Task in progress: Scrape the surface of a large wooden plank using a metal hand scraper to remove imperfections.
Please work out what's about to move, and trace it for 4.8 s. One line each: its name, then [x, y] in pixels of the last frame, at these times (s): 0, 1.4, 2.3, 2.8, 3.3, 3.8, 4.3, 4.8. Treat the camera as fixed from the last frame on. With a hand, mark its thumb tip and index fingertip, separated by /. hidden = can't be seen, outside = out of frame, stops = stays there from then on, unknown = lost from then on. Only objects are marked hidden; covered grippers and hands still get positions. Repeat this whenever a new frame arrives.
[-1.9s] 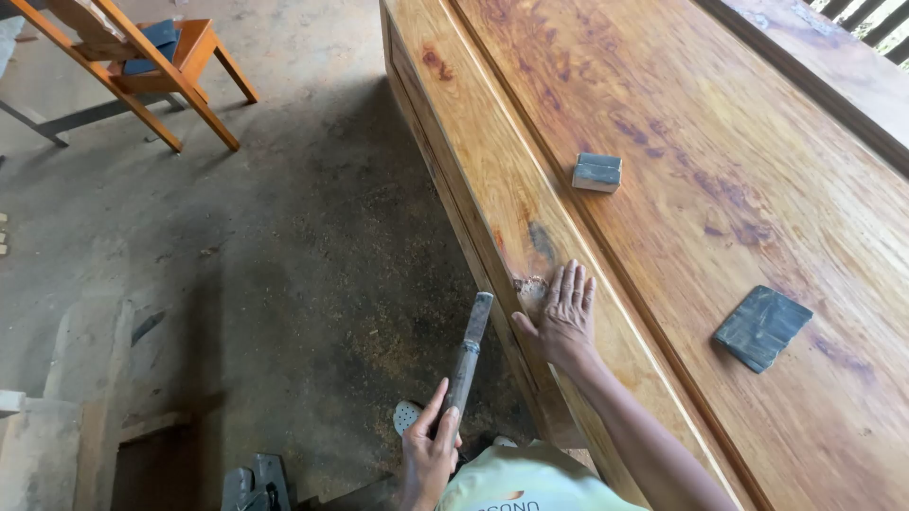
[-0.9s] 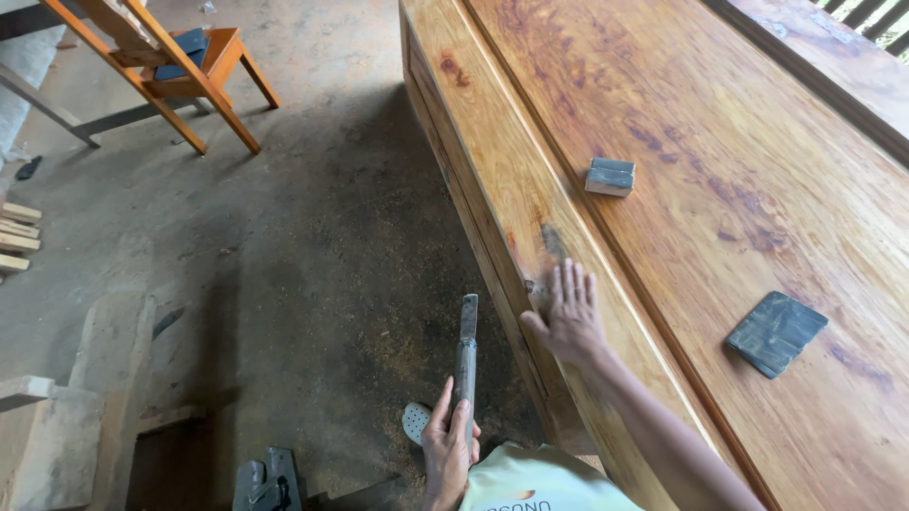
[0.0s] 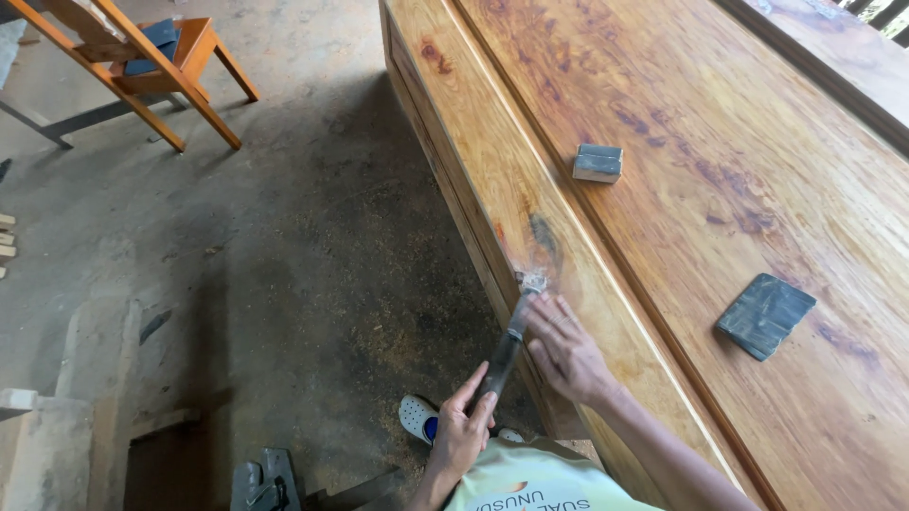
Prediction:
left hand: [493, 398]/[485, 364] [498, 398]/[495, 367] [501, 393]/[497, 364] [499, 388]/[495, 358] [500, 393]/[497, 362] [508, 388]/[503, 356] stops
right hand: [532, 344]/[523, 309] [525, 384]/[502, 327] [524, 378]/[509, 325] [525, 374]/[510, 323] [527, 379]/[508, 326] [519, 358]/[513, 332] [517, 352]/[512, 330] [517, 345]/[512, 325]

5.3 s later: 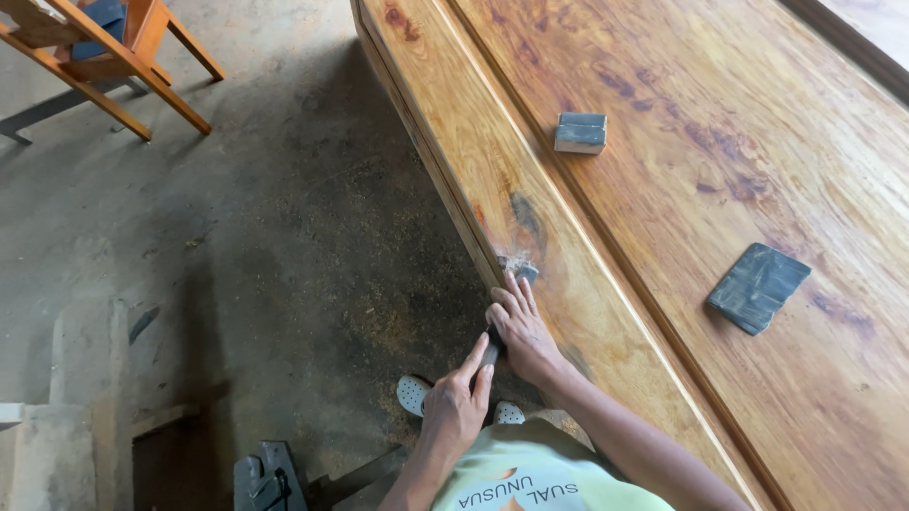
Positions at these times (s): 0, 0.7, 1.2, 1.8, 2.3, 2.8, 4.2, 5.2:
metal hand scraper with long grey handle: [497, 338] [493, 343] [493, 341] [496, 341] [496, 346] [495, 349] [494, 347] [485, 366]
left hand: [486, 369]/[482, 336] [486, 379]/[481, 344] [485, 374]/[480, 340] [489, 371]/[484, 339] [490, 382]/[483, 347] [489, 383]/[480, 350] [489, 382]/[482, 347] [461, 386]/[477, 381]
right hand: [495, 329]/[492, 313] [497, 342]/[490, 320] [494, 345]/[489, 315] [497, 329]/[490, 310] [500, 343]/[493, 322] [497, 344]/[489, 322] [499, 343]/[491, 321] [494, 362]/[476, 335]

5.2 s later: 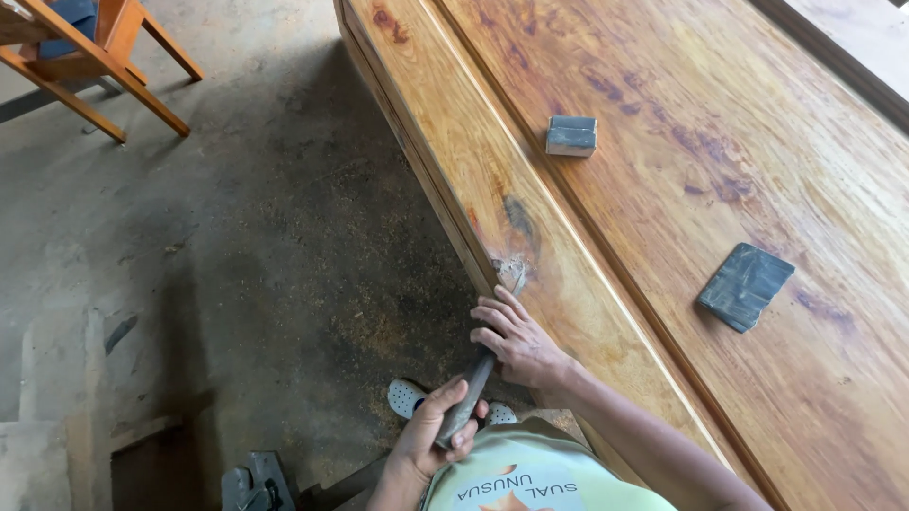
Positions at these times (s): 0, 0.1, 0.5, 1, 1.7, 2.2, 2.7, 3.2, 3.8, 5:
metal hand scraper with long grey handle: [484, 365] [482, 366] [485, 360] [499, 355] [500, 355] [498, 348] [500, 356] stops
left hand: [462, 386]/[477, 380] [453, 382]/[471, 395] [476, 397]/[464, 360] [490, 392]/[484, 353] [492, 391]/[490, 354] [491, 386]/[485, 348] [490, 395]/[487, 359] stops
right hand: [493, 362]/[475, 335] [500, 367]/[476, 342] [506, 362]/[471, 335] [501, 359]/[480, 330] [490, 348]/[480, 326] [488, 341]/[495, 333] [489, 349]/[497, 340] [497, 358]/[499, 338] stops

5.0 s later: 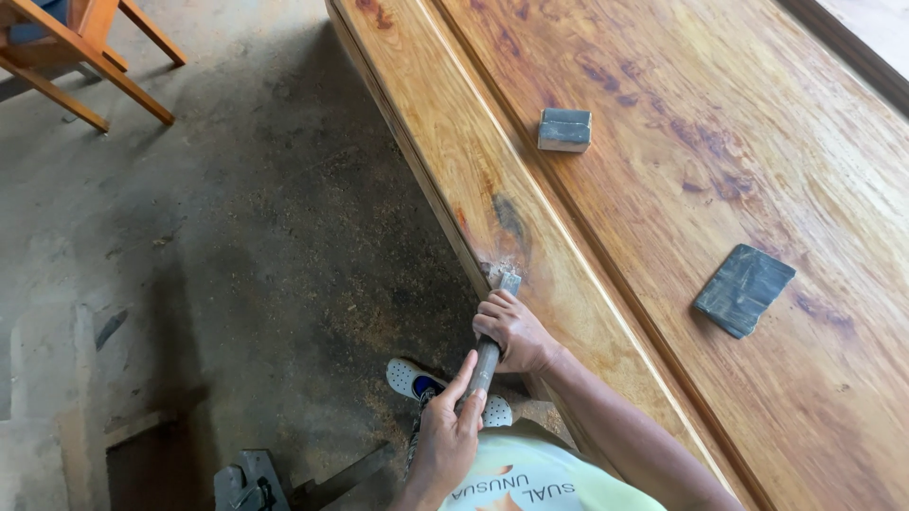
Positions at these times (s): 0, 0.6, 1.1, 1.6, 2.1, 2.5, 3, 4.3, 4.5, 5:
metal hand scraper with long grey handle: [487, 355] [487, 353] [485, 351] [487, 351] [488, 353] [485, 354] [483, 341] stops
left hand: [478, 393]/[476, 354] [476, 397]/[475, 359] [474, 392]/[473, 353] [475, 390]/[474, 353] [477, 392]/[477, 356] [473, 400]/[472, 360] [471, 382]/[469, 342] [456, 405]/[452, 355] stops
right hand: [483, 357]/[485, 336] [479, 361]/[485, 338] [481, 355]/[484, 334] [481, 358]/[484, 334] [483, 359]/[485, 335] [479, 359]/[483, 339] [480, 346]/[478, 323] [515, 286]/[508, 253] [522, 285]/[521, 248] [525, 283]/[516, 254]

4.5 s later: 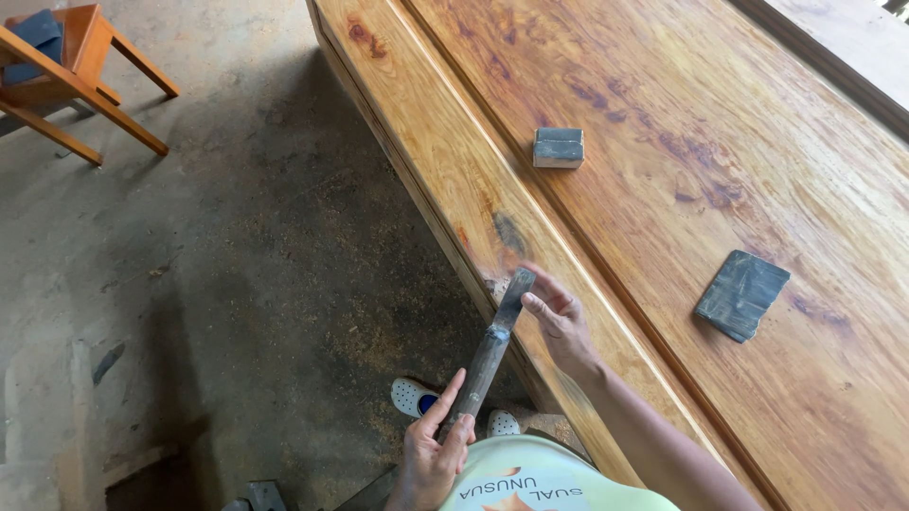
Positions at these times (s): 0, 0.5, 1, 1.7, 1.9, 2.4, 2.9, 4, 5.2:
metal hand scraper with long grey handle: [489, 352] [492, 355] [494, 358] [487, 359] [489, 360] [478, 368] [482, 366] [486, 358] [486, 356]
right hand: [526, 302]/[522, 266] [528, 300]/[517, 272] [535, 301]/[523, 272] [527, 304]/[523, 281] [525, 303]/[523, 279] [547, 301]/[551, 309] [504, 377]/[495, 339] [498, 378]/[494, 317] [504, 372]/[494, 314]

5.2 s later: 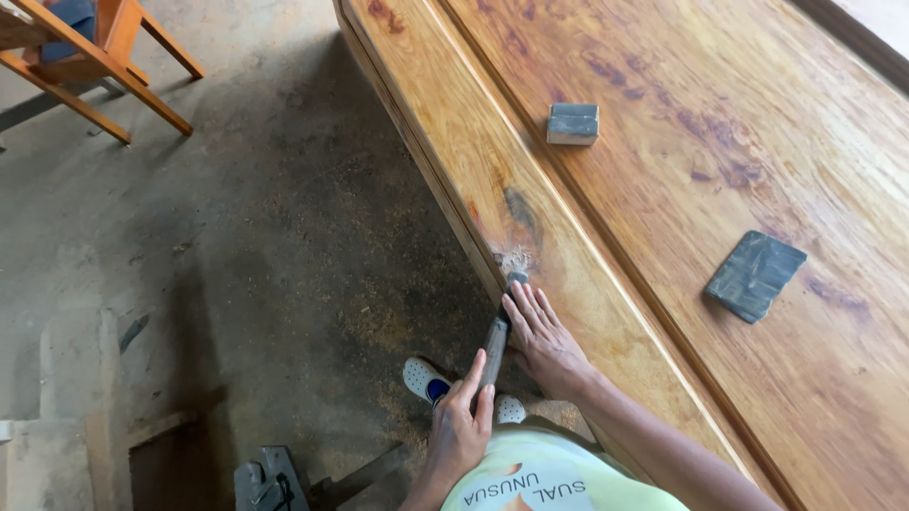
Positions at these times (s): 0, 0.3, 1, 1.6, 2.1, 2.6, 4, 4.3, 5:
right hand: [515, 355]/[507, 296] [516, 354]/[509, 296] [502, 365]/[508, 293] [501, 368]/[510, 291] [500, 375]/[511, 302] [501, 367]/[510, 292] stops

